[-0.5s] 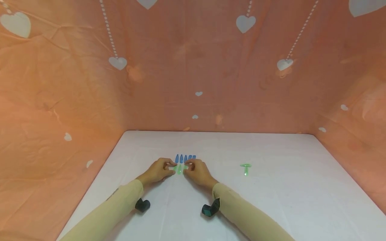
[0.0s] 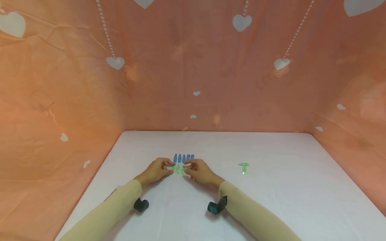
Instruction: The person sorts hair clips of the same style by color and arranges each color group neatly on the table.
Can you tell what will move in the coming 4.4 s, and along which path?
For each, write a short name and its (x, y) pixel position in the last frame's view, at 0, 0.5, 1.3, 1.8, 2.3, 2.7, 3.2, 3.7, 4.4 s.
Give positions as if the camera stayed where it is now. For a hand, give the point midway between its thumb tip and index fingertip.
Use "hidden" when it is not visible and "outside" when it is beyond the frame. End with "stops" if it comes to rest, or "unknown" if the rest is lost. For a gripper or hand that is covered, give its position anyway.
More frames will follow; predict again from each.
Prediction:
green hair clip: (244, 170) (244, 170) (244, 170) (244, 170) (244, 170) (244, 169) (245, 168) (243, 168) (233, 167)
right hand: (182, 168) (192, 170) (216, 166) (232, 166) (244, 165) (242, 168) (243, 168) (241, 166) (229, 167)

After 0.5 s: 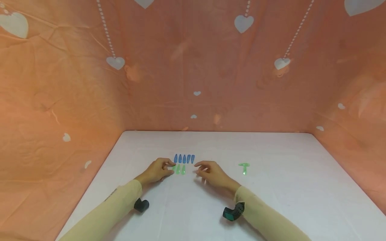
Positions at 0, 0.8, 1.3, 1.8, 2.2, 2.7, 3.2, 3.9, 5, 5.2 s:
green hair clip: (245, 171) (245, 171) (245, 171) (245, 171) (244, 169) (245, 168) (243, 168) (234, 167) (207, 170) (201, 170)
right hand: (192, 170) (216, 167) (233, 166) (245, 165) (242, 168) (244, 169) (242, 166) (230, 167) (205, 168) (199, 168)

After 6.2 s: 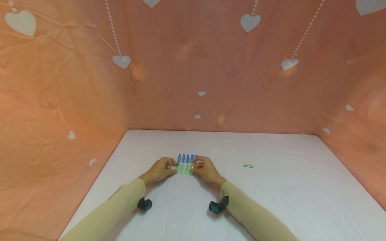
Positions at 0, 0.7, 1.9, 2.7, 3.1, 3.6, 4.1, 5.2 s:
right hand: (188, 168) (189, 168) (189, 169) (208, 162) (225, 159) (238, 157) (245, 158) (244, 163)

